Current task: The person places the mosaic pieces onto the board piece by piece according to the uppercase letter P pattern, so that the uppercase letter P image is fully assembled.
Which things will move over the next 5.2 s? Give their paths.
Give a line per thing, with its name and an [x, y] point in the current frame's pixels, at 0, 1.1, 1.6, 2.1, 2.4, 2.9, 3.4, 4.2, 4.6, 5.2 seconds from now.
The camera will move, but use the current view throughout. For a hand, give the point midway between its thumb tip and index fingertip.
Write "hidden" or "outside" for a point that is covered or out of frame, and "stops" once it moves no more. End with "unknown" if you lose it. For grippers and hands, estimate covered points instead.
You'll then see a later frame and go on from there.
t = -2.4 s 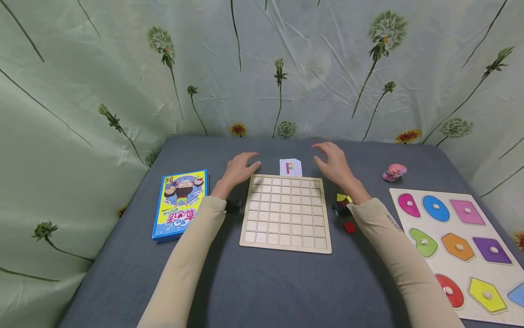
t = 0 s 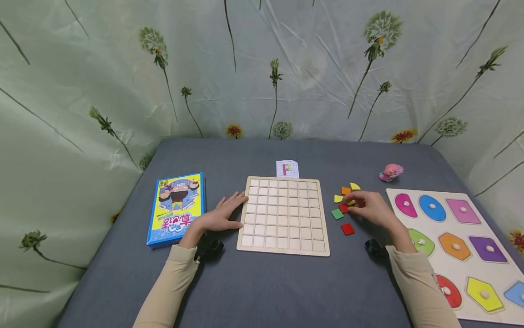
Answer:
red square mosaic tile: [344, 209] [344, 208] [341, 204] [331, 198] [325, 194] [313, 189] [297, 190] [285, 191] [281, 191] [278, 191]
right hand: [346, 207] [344, 211] [341, 207] [330, 200] [324, 197] [311, 192] [295, 192] [282, 193] [278, 193] [275, 192]

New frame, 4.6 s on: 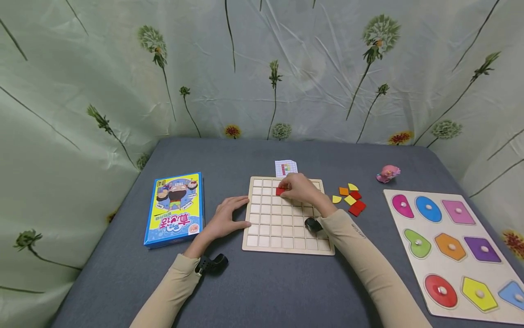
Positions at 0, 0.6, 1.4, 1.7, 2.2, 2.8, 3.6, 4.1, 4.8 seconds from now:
right hand: [277, 193] [274, 192] [276, 190] [283, 188] [298, 189] [316, 199] [335, 215] [344, 223] [346, 231]

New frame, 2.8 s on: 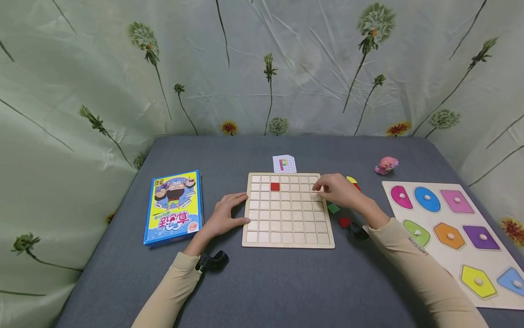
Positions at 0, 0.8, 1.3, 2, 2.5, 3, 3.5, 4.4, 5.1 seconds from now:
red square mosaic tile: [345, 222] [345, 222] [345, 222] [346, 222] [344, 220] [335, 214] [320, 207] [297, 197] [287, 194]
right hand: [314, 194] [333, 209] [342, 217] [345, 225] [343, 224] [335, 218] [318, 210] [294, 200] [284, 197]

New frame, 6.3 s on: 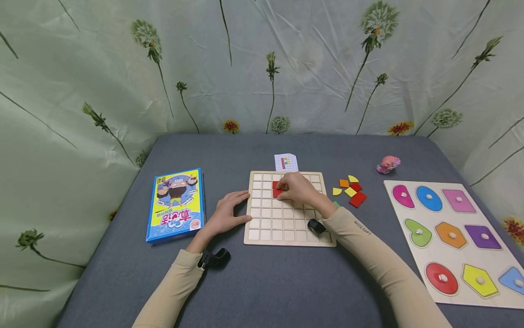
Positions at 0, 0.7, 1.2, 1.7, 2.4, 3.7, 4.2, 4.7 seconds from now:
right hand: [275, 195] [274, 195] [282, 192] [302, 193] [331, 195] [355, 204] [352, 206] [350, 206]

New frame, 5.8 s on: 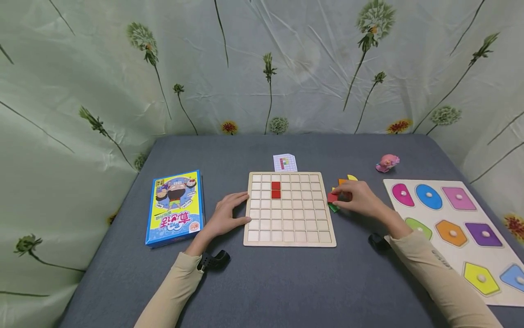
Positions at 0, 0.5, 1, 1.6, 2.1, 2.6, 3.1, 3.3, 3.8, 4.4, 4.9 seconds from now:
red square mosaic tile: [332, 198] [316, 196] [301, 196] [292, 200] [282, 201] [278, 203] stops
right hand: [332, 200] [316, 199] [299, 199] [290, 202] [280, 203] [277, 205] [275, 205] [275, 205] [276, 205] [295, 198] [313, 198]

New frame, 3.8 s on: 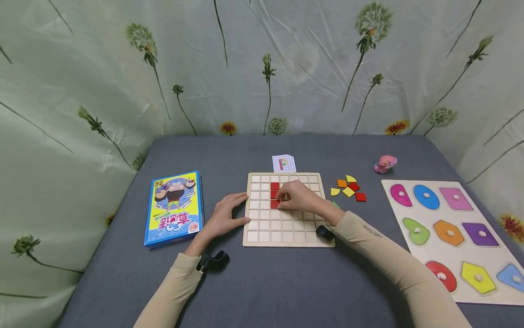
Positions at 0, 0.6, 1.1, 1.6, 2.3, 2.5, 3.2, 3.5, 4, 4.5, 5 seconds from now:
red square mosaic tile: [360, 197] [360, 197] [360, 197] [360, 197] [360, 197] [360, 197] [360, 197] [359, 196] [357, 196] [351, 194] [343, 195]
right hand: [275, 205] [295, 199] [312, 199] [329, 198] [353, 195] [356, 195] [361, 198] [360, 198] [358, 198] [353, 196] [344, 197]

